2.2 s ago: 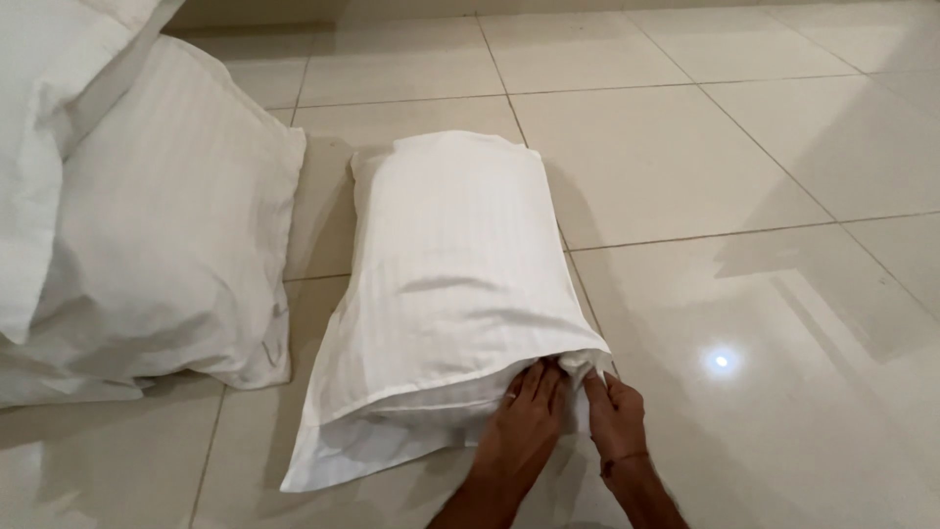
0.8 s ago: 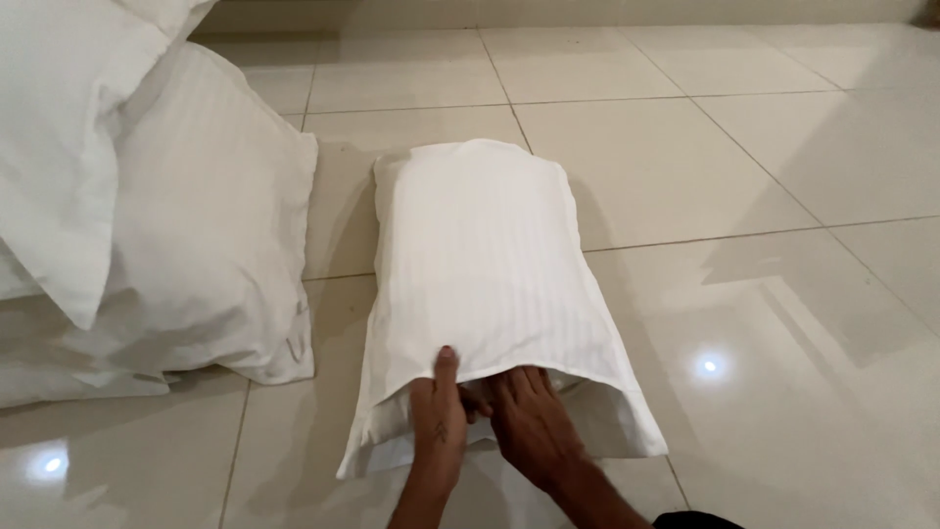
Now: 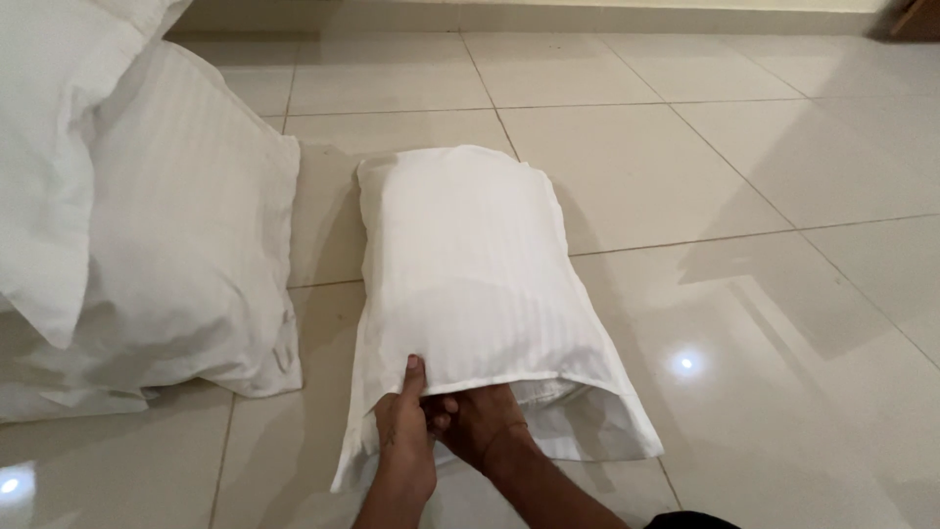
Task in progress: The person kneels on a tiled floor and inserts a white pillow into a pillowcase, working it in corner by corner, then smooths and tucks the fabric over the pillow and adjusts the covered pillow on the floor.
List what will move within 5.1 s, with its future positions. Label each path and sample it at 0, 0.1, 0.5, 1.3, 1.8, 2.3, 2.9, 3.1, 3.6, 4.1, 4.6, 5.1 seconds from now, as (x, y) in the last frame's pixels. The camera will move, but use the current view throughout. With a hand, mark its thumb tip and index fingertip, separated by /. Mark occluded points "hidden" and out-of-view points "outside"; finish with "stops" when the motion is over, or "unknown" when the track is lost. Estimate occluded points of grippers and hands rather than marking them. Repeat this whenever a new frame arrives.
white pillow in striped pillowcase: (473, 294) (474, 291) (465, 274) (459, 278) (458, 271) (456, 270) (456, 274) (460, 277) (449, 284) (451, 288) (448, 292) (462, 294)
left hand: (413, 354)/(440, 392) (411, 358)/(441, 401) (420, 432)/(441, 484) (428, 442)/(407, 396) (440, 418)/(434, 390) (437, 425)/(431, 408) (370, 432)/(379, 397) (388, 443)/(388, 424) (400, 473)/(394, 462) (380, 413)/(380, 418) (375, 417)/(384, 413) (533, 411)/(559, 378)
right hand: (440, 417)/(440, 392) (440, 416)/(439, 404) (424, 391)/(427, 371) (452, 362)/(452, 339) (462, 368)/(464, 346) (448, 372)/(453, 349) (440, 389)/(453, 355) (437, 402)/(441, 364) (396, 421)/(389, 401) (392, 416)/(405, 434) (533, 456)/(528, 405) (545, 431)/(542, 416)

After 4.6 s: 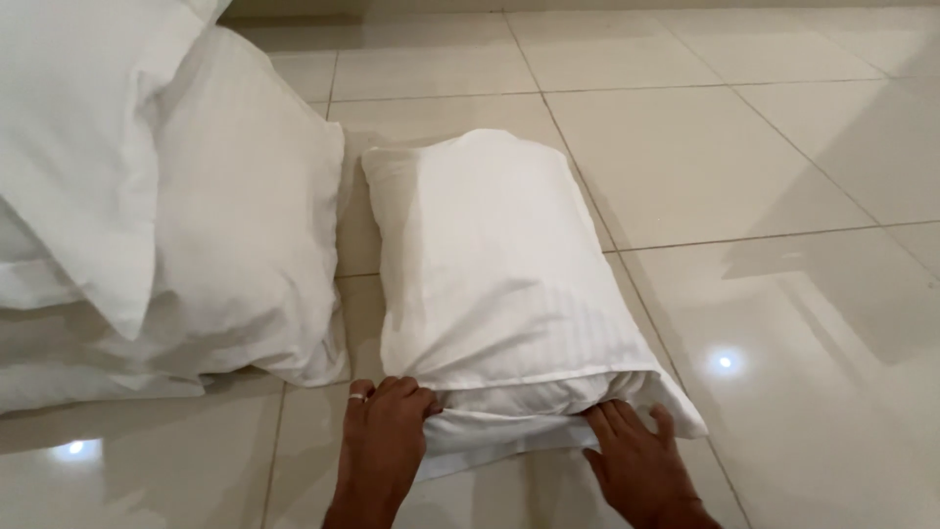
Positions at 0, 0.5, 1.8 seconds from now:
white pillow in striped pillowcase: (499, 288) (512, 289) (521, 299)
left hand: (427, 411)/(435, 407) (585, 413)/(613, 380) (610, 437)/(619, 394)
right hand: (583, 458)/(578, 406) (596, 433)/(592, 417) (644, 434)/(624, 378)

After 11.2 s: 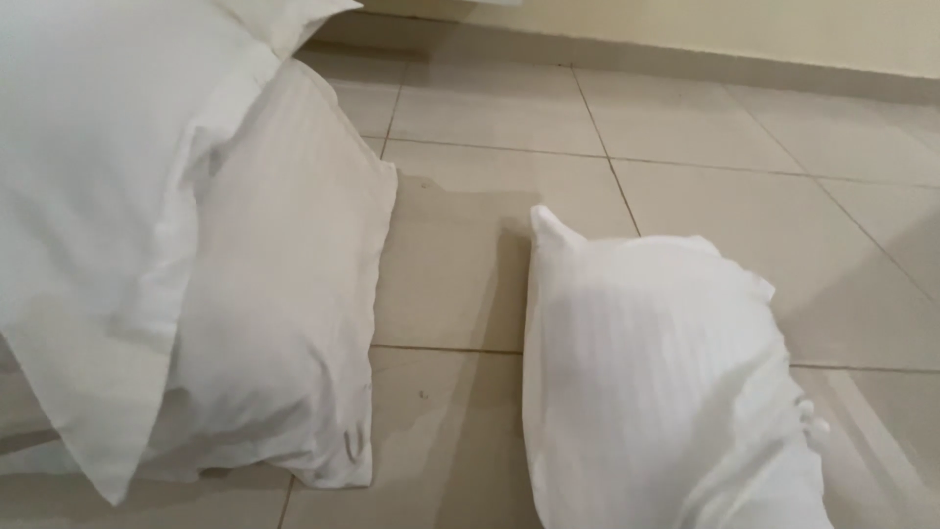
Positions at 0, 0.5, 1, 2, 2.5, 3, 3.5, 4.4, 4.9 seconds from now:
white pillow in striped pillowcase: hidden hidden hidden (688, 430) (695, 450) (712, 470) (717, 466) (670, 440) (691, 467)

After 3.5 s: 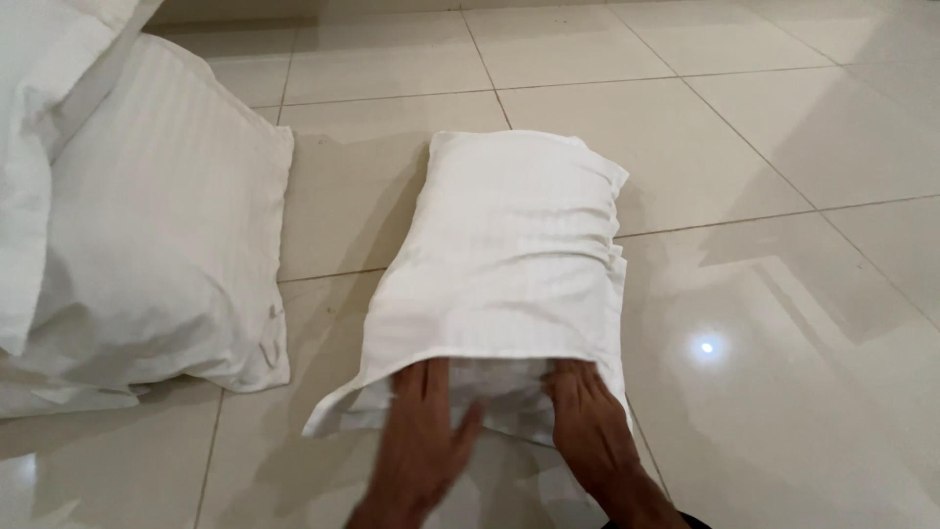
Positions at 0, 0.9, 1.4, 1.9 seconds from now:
white pillow in striped pillowcase: (502, 282) (510, 292) (494, 292) (480, 286)
left hand: (484, 392)/(443, 341) (555, 398)/(565, 402) (598, 367)/(587, 370) (578, 469)/(571, 433)
right hand: (551, 394)/(552, 383) (568, 432)/(572, 415) unknown

